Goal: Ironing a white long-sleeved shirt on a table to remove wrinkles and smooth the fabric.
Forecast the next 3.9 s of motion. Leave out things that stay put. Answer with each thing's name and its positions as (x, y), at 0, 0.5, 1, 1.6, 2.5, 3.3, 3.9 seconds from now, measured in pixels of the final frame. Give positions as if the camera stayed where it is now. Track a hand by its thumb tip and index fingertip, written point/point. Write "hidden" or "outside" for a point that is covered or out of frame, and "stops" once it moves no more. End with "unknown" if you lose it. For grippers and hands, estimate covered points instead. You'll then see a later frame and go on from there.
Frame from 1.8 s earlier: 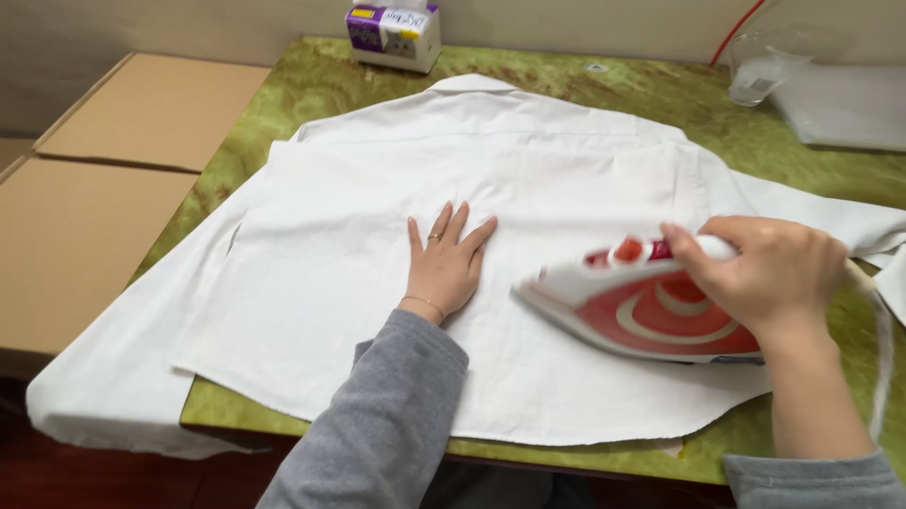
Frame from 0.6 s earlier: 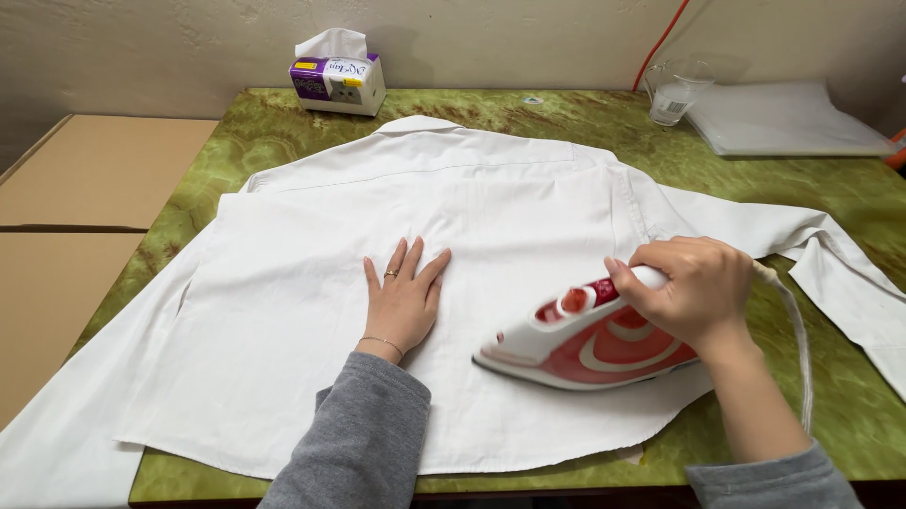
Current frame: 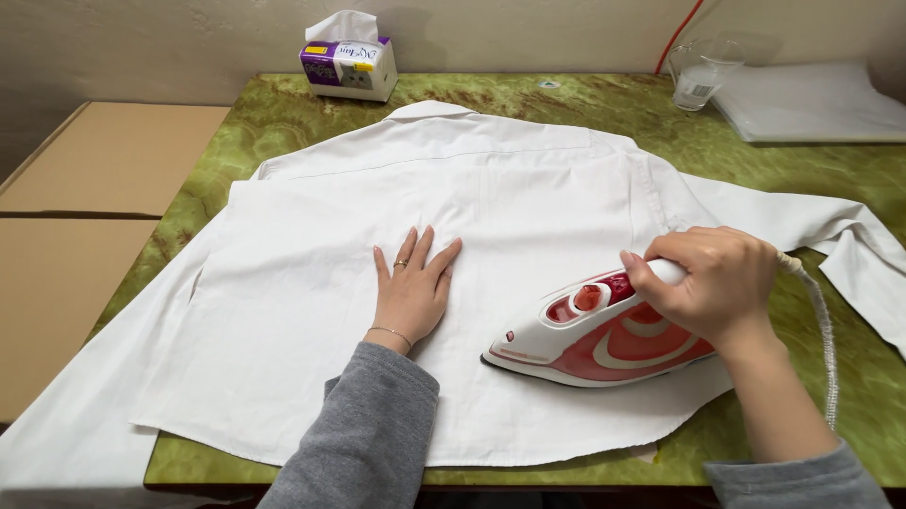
red and white steam iron: (612, 327) (600, 306) (583, 285) (574, 279) (607, 340) (618, 285) (611, 292)
left hand: (447, 269)/(460, 245) (446, 268)/(459, 244) (446, 270)/(459, 245) (443, 269)/(456, 245) (442, 269)/(456, 243) (443, 270)/(456, 245) (469, 276)/(474, 246)
right hand: (630, 246)/(659, 276) (617, 229)/(646, 250) (597, 207)/(634, 239) (588, 203)/(617, 223) (625, 259)/(665, 294) (641, 207)/(676, 222) (634, 218)/(665, 244)

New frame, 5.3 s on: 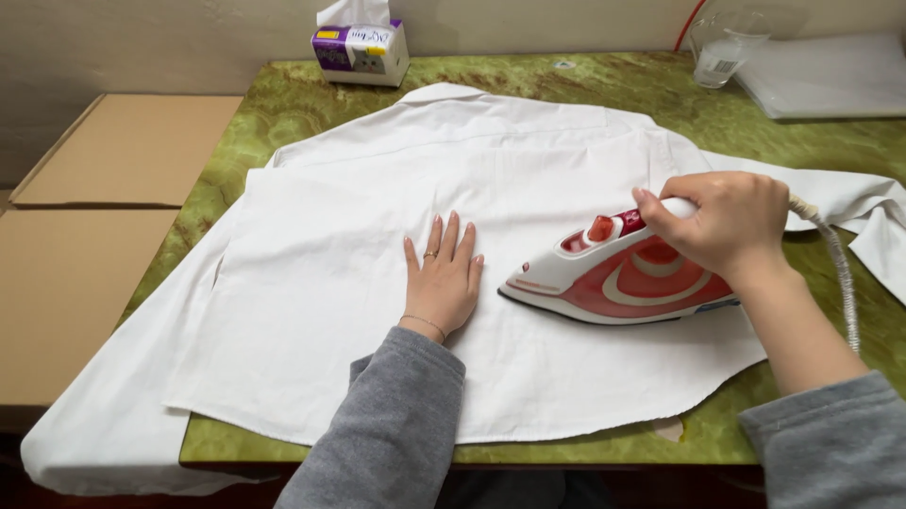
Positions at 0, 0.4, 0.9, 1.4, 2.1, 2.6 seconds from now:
red and white steam iron: (626, 269) (623, 265) (678, 366) (698, 267) (660, 350) (650, 361)
left hand: (480, 257)/(472, 226) (477, 256)/(474, 227) (478, 259)/(474, 228) (481, 258)/(477, 228) (512, 415)/(472, 337) (504, 439)/(431, 365)
right hand: (643, 190)/(674, 216) (638, 189)/(669, 203) (705, 322)/(716, 322) (731, 175)/(790, 235) (669, 267)/(699, 295) (663, 296)/(687, 318)

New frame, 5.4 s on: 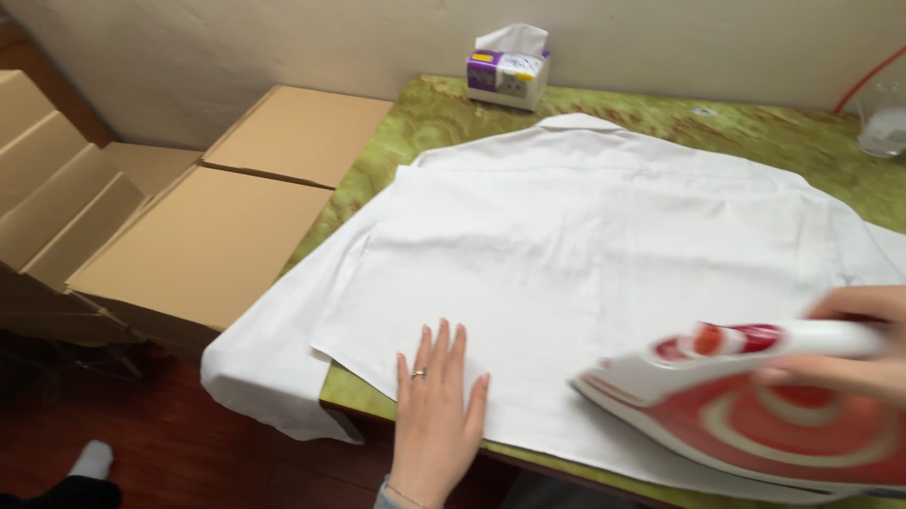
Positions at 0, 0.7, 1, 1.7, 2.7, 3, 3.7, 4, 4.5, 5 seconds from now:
red and white steam iron: (750, 400) (489, 280) (483, 276) (466, 278) (460, 274) (455, 284) (437, 293) (440, 303) (526, 334) (541, 306)
left hand: (486, 376)/(461, 326) (416, 329)/(378, 291) (415, 323)/(371, 292) (424, 330)/(355, 289) (400, 340)/(337, 301) (373, 341)/(325, 300) (361, 339)/(311, 305) (358, 348)/(323, 307) (370, 346)/(351, 316) (374, 343)/(351, 315)
right hand: (768, 377)/(794, 353) (477, 252)/(527, 244) (464, 239)/(525, 238) (436, 244)/(495, 236) (430, 240)/(492, 235) (427, 252)/(488, 239) (412, 276)/(448, 239) (411, 288)/(445, 245) (509, 318)/(568, 278) (517, 285)/(583, 263)

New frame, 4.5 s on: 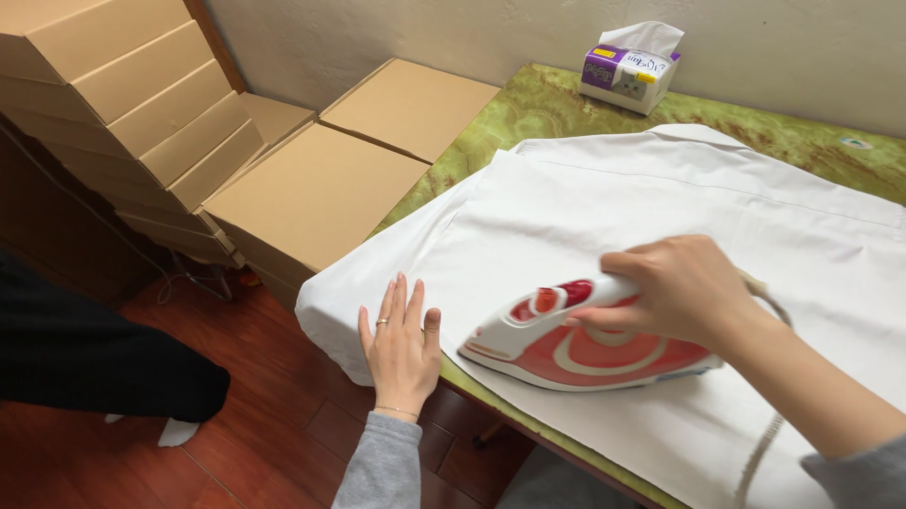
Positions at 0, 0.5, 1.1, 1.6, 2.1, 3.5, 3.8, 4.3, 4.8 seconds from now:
red and white steam iron: (587, 336) (609, 314) (603, 326) (859, 410) outside outside outside outside outside
left hand: (436, 312)/(422, 282) (439, 311)/(422, 282) (481, 277)/(494, 250) (765, 311)/(726, 299) (791, 349)/(773, 316) (779, 361)/(755, 313) (761, 358)/(741, 310) (756, 353)/(735, 308) (752, 358)/(731, 310)
right hand: (573, 317)/(645, 291) (589, 287)/(664, 280) (572, 292)/(651, 291) (844, 365)/outside outside outside outside stops

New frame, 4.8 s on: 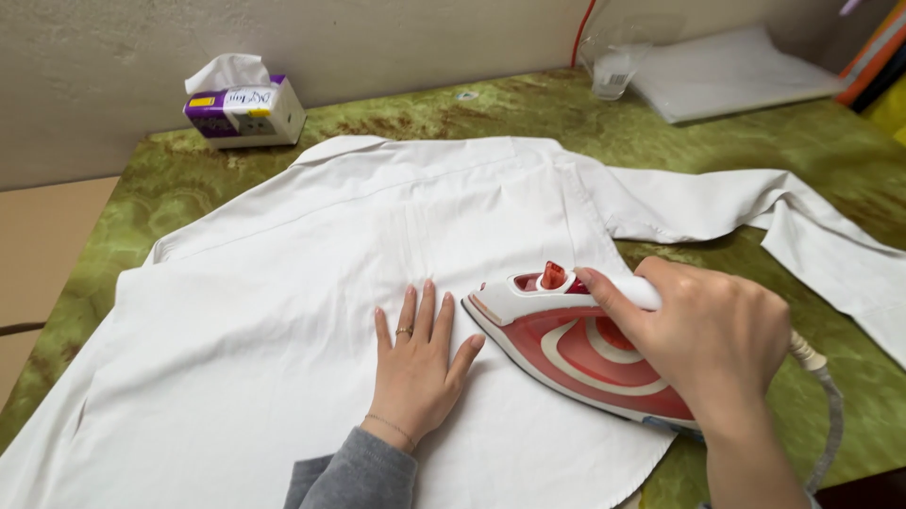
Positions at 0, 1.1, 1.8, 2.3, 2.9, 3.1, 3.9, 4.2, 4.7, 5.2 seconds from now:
red and white steam iron: (587, 344) (568, 333) (572, 354) (592, 346) (586, 335) (589, 352) (563, 321) (562, 337) (555, 326) (576, 343)
left hand: (479, 339)/(450, 297) (459, 320)/(450, 285) (457, 320)/(461, 292) (434, 309)/(435, 290) (431, 310)/(432, 290) (430, 310)/(429, 289) (432, 310)/(431, 289) (433, 311)/(433, 289) (449, 339)/(414, 300) (409, 505)/(360, 427)
right hand: (588, 276)/(654, 308) (562, 270)/(627, 284) (554, 309)/(642, 312) (575, 299)/(631, 301) (579, 281)/(628, 268) (585, 289)/(626, 281) (543, 263)/(609, 261) (549, 285)/(598, 280) (535, 274)/(588, 263) (557, 292)/(596, 276)

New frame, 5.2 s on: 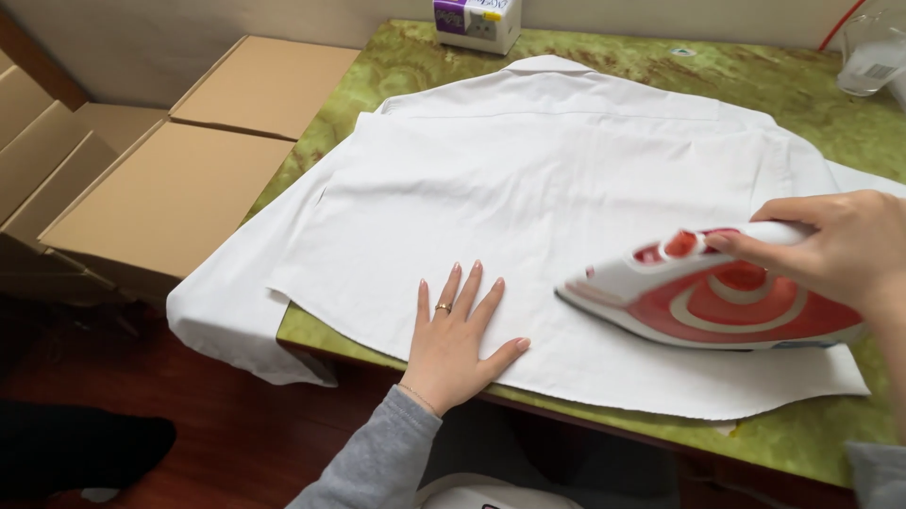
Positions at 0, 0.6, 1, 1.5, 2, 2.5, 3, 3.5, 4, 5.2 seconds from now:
red and white steam iron: (715, 293) (715, 330) (713, 338) (642, 326) (727, 331) (735, 309) (723, 300) (705, 274) (702, 262) (699, 283)
left hand: (527, 342)/(502, 280) (527, 346)/(503, 284) (526, 345)/(504, 286) (513, 420)/(498, 303) (519, 392)/(500, 305) (532, 338)/(505, 288) (582, 317)/(556, 267) stops
right hand: (721, 239)/(766, 240) (732, 294)/(759, 280) (721, 281)/(752, 294) (655, 274)/(686, 277) (740, 252)/(779, 292) (759, 241)/(804, 262) (748, 240)/(794, 249) (708, 207)/(772, 251) (717, 181)/(770, 231) (714, 215)/(768, 238)

